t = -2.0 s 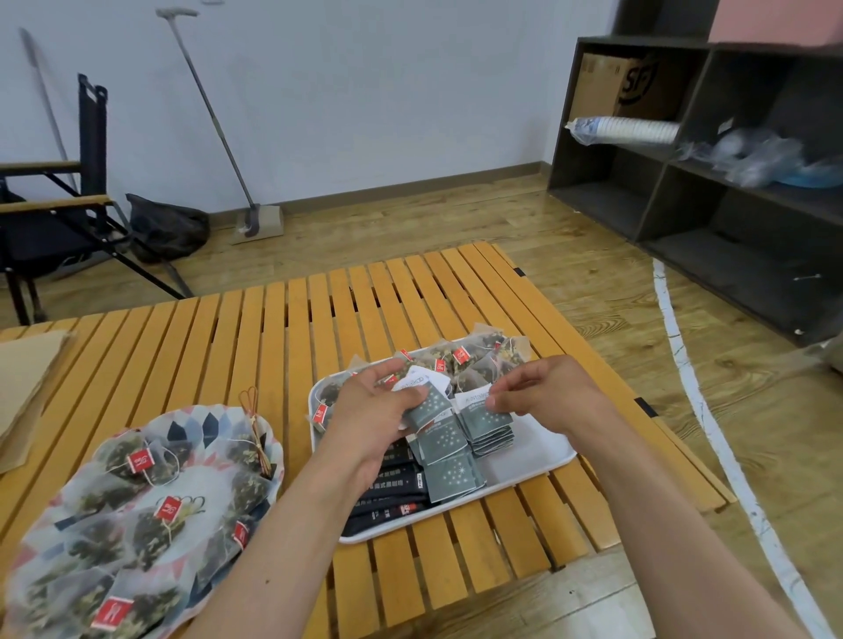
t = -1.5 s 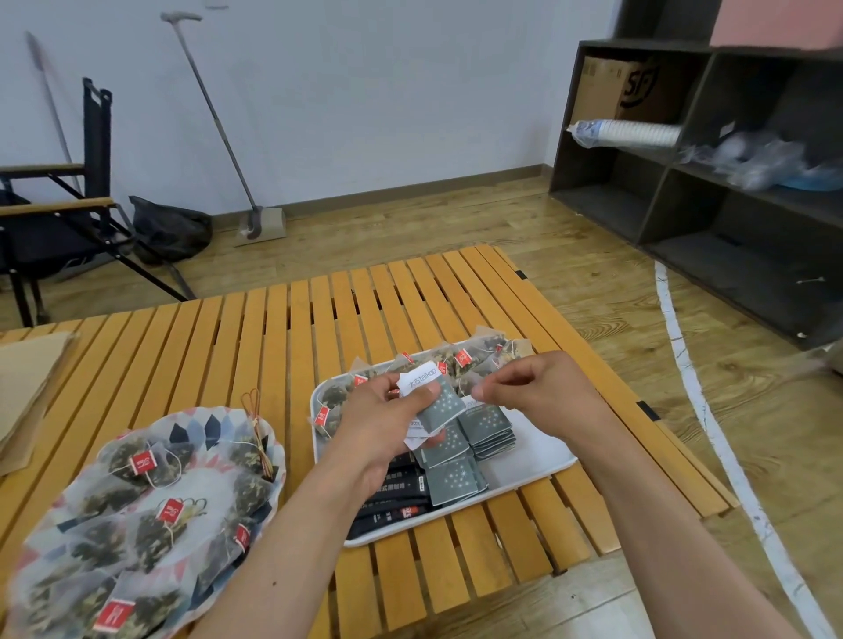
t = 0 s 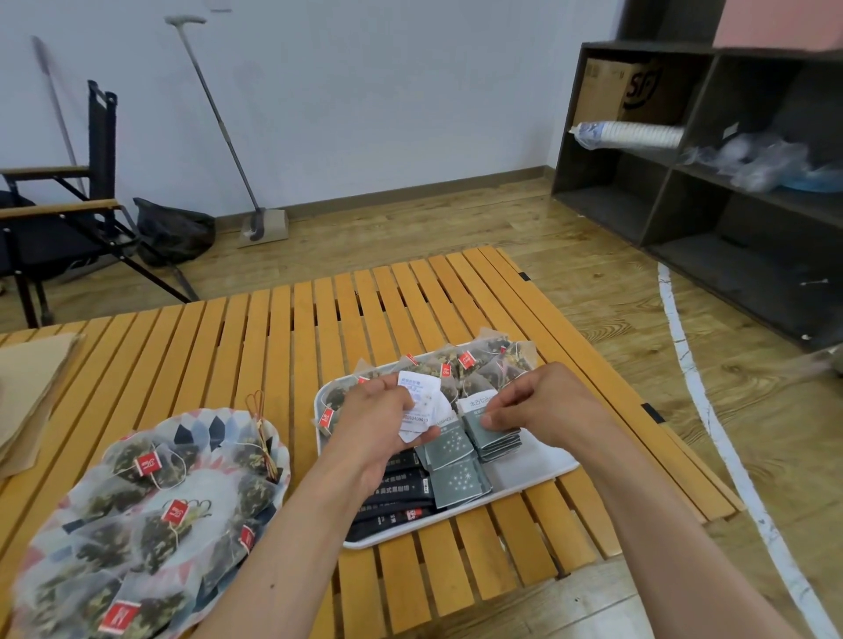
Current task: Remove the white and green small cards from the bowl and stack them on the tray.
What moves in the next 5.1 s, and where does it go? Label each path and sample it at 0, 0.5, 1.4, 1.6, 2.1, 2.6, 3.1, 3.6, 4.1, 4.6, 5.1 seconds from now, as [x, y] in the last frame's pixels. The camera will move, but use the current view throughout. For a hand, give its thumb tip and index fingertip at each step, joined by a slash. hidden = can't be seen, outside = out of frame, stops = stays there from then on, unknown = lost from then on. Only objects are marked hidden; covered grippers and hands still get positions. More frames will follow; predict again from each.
white and green small card: [418, 401] [439, 380] [450, 389] [449, 385] [455, 385] [485, 404] hidden hidden hidden hidden hidden
white and green small card: [440, 408] [420, 420] [420, 417] [416, 419] [432, 424] [440, 408] [403, 418] [404, 425] [399, 440] [386, 441] [402, 432]
left hand: [412, 406]/[420, 386] [447, 393]/[428, 375] [429, 392]/[430, 388] [424, 386]/[426, 386] [451, 382]/[449, 405] [436, 396]/[447, 379] [405, 393]/[395, 383] [396, 404]/[394, 398] [391, 415]/[393, 408] [383, 415]/[383, 406] [395, 409]/[394, 404]
right hand: [479, 428]/[487, 417] [460, 372]/[469, 380] [466, 389]/[470, 368] [462, 403]/[464, 386] [469, 381]/[477, 389] [496, 395]/[510, 409] [453, 412]/[475, 431] [448, 424]/[465, 423] [447, 446]/[451, 427] [443, 443]/[448, 417] [449, 443]/[453, 418]

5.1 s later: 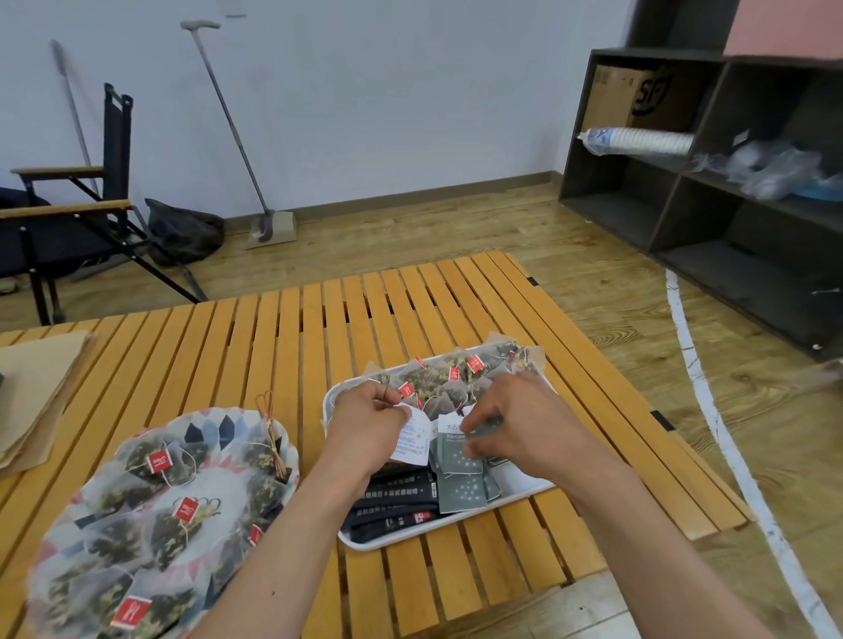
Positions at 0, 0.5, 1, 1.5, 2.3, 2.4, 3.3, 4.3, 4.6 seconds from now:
white and green small card: [411, 435] [412, 439] [410, 453] [420, 471] [424, 442] [426, 438] [448, 404] [451, 414] [454, 421]
left hand: [404, 412]/[403, 407] [406, 413]/[404, 407] [407, 425]/[403, 419] [414, 438]/[414, 435] [417, 410]/[413, 414] [418, 410]/[412, 413] [460, 389]/[423, 410] [448, 419]/[424, 403] [451, 438]/[427, 410]
right hand: [458, 446]/[461, 422] [455, 483]/[450, 431] [453, 501]/[447, 431] [463, 507]/[447, 440] [483, 431]/[473, 425] [483, 429]/[473, 420] [449, 412]/[436, 419] [467, 412]/[486, 411] [472, 415]/[480, 417]

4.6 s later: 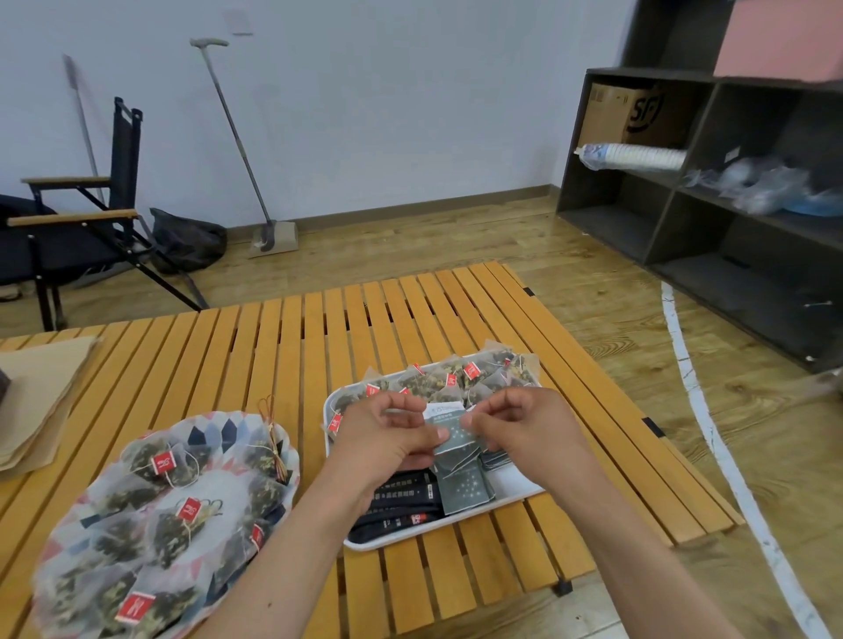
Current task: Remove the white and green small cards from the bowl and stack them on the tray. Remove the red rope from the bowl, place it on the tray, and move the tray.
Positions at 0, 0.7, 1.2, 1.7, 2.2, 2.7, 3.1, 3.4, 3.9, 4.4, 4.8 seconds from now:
white and green small card: [450, 424] [458, 442] [456, 441] stops
red rope tie: [273, 439] [273, 439] [273, 439] [273, 439] [273, 439] [274, 429] [282, 407] [265, 414] [478, 361] [526, 447] [529, 449]
red rope tie: [279, 460] [279, 460] [279, 460] [279, 460] [279, 460] [255, 429] [215, 429] [221, 424] [387, 404] [490, 434] [494, 439]
left hand: [447, 441]/[425, 414] [462, 446]/[444, 433] [456, 430]/[442, 423] [442, 427]/[434, 420] [235, 430]/[229, 442] [241, 422]/[244, 434] [213, 416]/[213, 428] [225, 418]/[223, 426] [393, 401]/[399, 408] [500, 411]/[503, 420] [507, 411]/[510, 419]
right hand: [468, 419]/[476, 421] [486, 424]/[484, 416] [491, 413]/[495, 410] [490, 400]/[496, 399] [281, 433]/[286, 438] [279, 436]/[290, 446] [272, 390]/[281, 401] [262, 401]/[260, 404] [491, 347]/[491, 345] [550, 408]/[552, 420] [549, 406]/[551, 416]

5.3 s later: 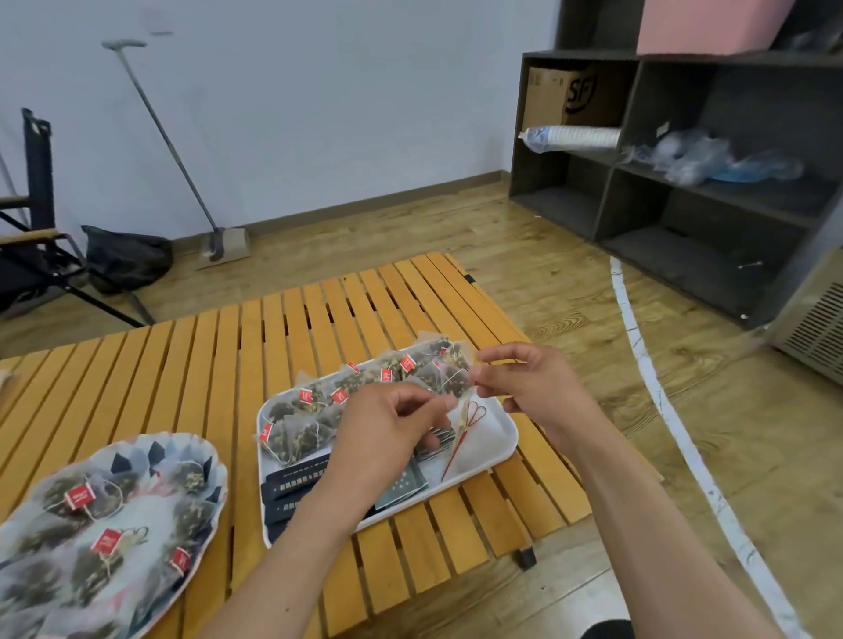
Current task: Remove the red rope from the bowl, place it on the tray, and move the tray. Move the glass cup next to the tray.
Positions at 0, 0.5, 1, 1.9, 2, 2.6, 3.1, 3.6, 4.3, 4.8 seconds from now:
white rectangular tray: [387, 444] [387, 444] [387, 444] [380, 437] [381, 436] [385, 353] [387, 305] stops
red rope tie: [454, 395] [470, 439] [468, 438] [436, 309] stops
left hand: [451, 400]/[450, 414] [448, 423]/[446, 399] [441, 422]/[438, 395] [329, 522]/[280, 462] [328, 530]/[283, 472] [339, 410]/[310, 371] [344, 345]/[321, 316] [217, 421]/[201, 420] outside outside
right hand: [474, 374]/[479, 365] [478, 399]/[496, 392] [471, 407]/[494, 401] [453, 481]/[471, 431] [456, 481]/[471, 429] [436, 381]/[459, 345] [429, 322]/[451, 296] [275, 417]/[276, 415] outside outside

